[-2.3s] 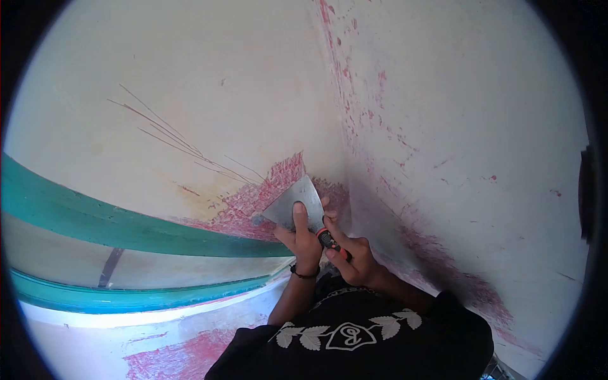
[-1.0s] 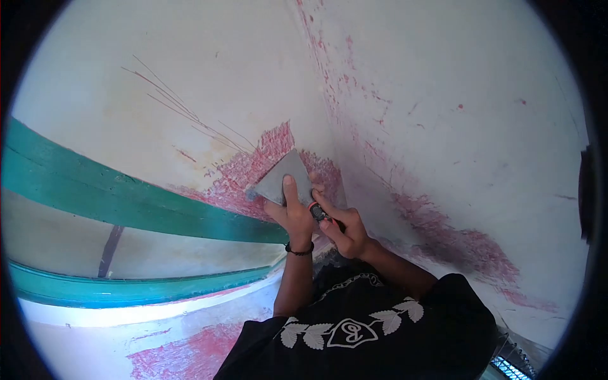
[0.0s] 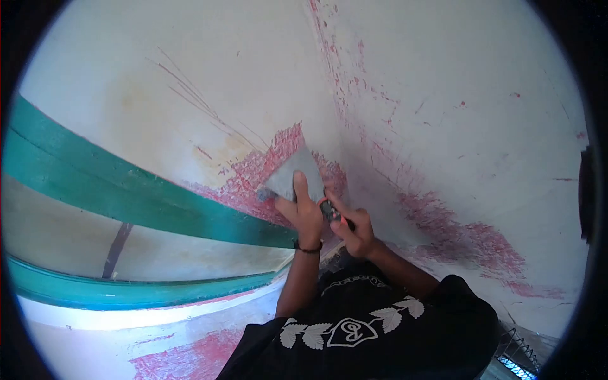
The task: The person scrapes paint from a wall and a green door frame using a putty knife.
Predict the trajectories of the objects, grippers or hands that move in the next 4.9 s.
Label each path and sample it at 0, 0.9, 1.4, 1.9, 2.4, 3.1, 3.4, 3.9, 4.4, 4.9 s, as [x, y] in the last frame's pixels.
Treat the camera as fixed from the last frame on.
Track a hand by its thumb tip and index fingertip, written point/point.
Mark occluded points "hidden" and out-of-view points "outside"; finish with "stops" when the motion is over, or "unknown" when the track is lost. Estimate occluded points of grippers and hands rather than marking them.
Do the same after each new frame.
putty knife with black and orange handle: [307, 186] [312, 179] [312, 177] [315, 186] [315, 184] [313, 187] [309, 180] [309, 177] [312, 175] [316, 177]
left hand: [298, 173]/[309, 168] [302, 161]/[314, 159] [302, 165]/[314, 162] [304, 173]/[316, 171] [303, 170]/[312, 169] [303, 172]/[314, 169] [298, 165]/[312, 162] [299, 162]/[314, 160] stops
right hand: [336, 222]/[331, 190] [339, 213]/[334, 180] [344, 218]/[335, 185] [344, 221]/[336, 190] [345, 218]/[337, 186] [343, 222]/[336, 193] [340, 217]/[332, 187] [342, 213]/[333, 184] [344, 212]/[336, 179] [347, 214]/[338, 183]

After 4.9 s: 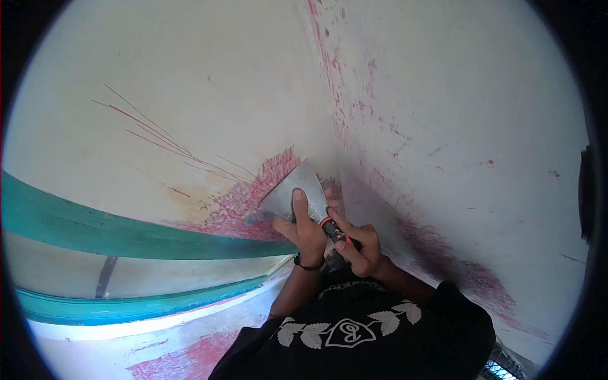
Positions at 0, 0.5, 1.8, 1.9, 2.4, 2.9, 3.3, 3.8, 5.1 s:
putty knife with black and orange handle: [309, 203] [307, 199] [305, 205] [303, 203] [298, 183] [299, 194] [298, 182] [292, 180] [319, 214]
left hand: [295, 190]/[311, 185] [294, 184]/[309, 178] [294, 194]/[309, 185] [290, 190]/[301, 181] [284, 168]/[303, 163] [285, 177]/[307, 171] [280, 168]/[300, 161] [273, 167]/[296, 161] [320, 201]/[332, 200]
right hand: [340, 244]/[333, 209] [343, 241]/[336, 204] [338, 244]/[332, 212] [335, 245]/[328, 213] [334, 229]/[327, 193] [333, 236]/[327, 203] [334, 226]/[327, 192] [330, 226]/[323, 191] [333, 242]/[335, 216]

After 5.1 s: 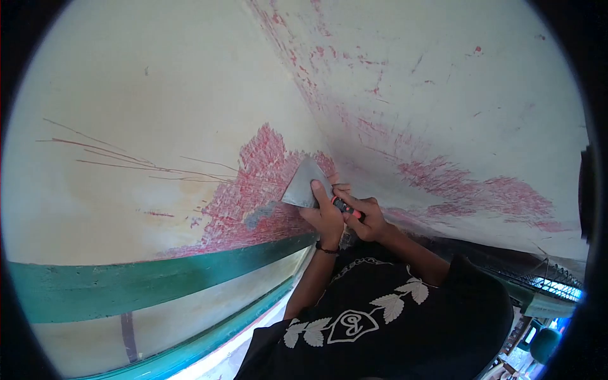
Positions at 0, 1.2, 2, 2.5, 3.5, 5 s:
putty knife with black and orange handle: [319, 192] [317, 174] [323, 185] [317, 180] [319, 186] [305, 182]
left hand: [315, 178]/[327, 174] [305, 167]/[317, 164] [310, 174]/[322, 171] [306, 174]/[316, 168] [299, 177]/[307, 169] [290, 171]/[307, 167]
right hand: [344, 215]/[336, 189] [350, 198]/[339, 171] [354, 206]/[342, 182] [353, 200]/[340, 177] [352, 200]/[340, 179] [349, 205]/[333, 180]

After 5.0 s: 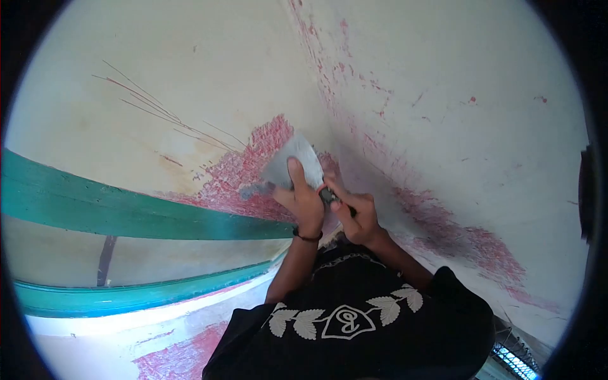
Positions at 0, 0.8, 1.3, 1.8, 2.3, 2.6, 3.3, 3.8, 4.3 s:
putty knife with black and orange handle: [304, 173] [304, 172] [304, 177] [301, 181] [299, 173] [293, 171] [296, 155] [309, 176] [308, 174]
left hand: [293, 159]/[310, 160] [292, 161]/[303, 160] [295, 164]/[309, 165] [291, 171]/[306, 175] [285, 166]/[298, 168] [279, 156]/[292, 156] [285, 145]/[304, 144] [295, 159]/[307, 154] [296, 160]/[306, 159]
right hand: [336, 206]/[330, 180] [334, 200]/[326, 176] [336, 208]/[329, 185] [332, 213]/[325, 189] [330, 208]/[322, 186] [328, 205]/[318, 180] [340, 191]/[326, 165] [344, 200]/[332, 176] [340, 203]/[330, 179]

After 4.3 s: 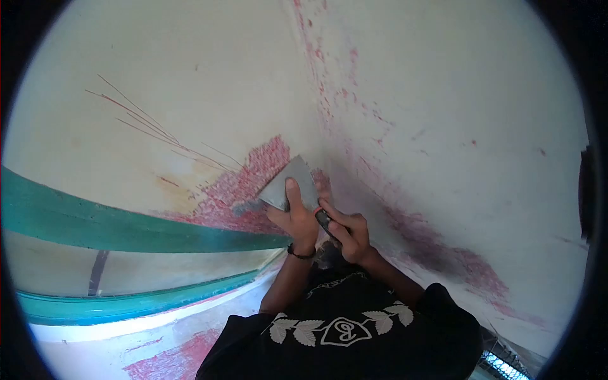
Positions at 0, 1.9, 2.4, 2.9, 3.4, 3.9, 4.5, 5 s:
putty knife with black and orange handle: [301, 193] [288, 320] [270, 320] [255, 319] [345, 310] [422, 275] [455, 283] [451, 287]
left hand: [290, 179]/[299, 178] [270, 325]/[275, 318] unknown
right hand: [332, 222]/[322, 198] [288, 342]/[293, 323] unknown

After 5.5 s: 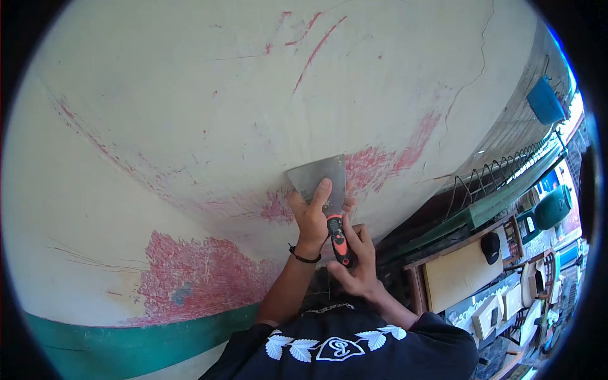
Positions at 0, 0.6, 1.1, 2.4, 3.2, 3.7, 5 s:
putty knife with black and orange handle: [328, 199] [333, 198] [330, 197] [332, 197] [326, 179] [325, 179] [390, 185]
left hand: [327, 176]/[336, 175] [332, 178]/[342, 177] [330, 176]/[341, 175] [330, 177]/[338, 174] [321, 160]/[330, 157] [321, 156]/[330, 155] [395, 170]/[398, 176]
right hand: [334, 251]/[348, 213] [339, 250]/[350, 215] [336, 250]/[347, 215] [342, 251]/[350, 213] [347, 230]/[348, 194] [348, 226]/[349, 189] [384, 225]/[395, 200]

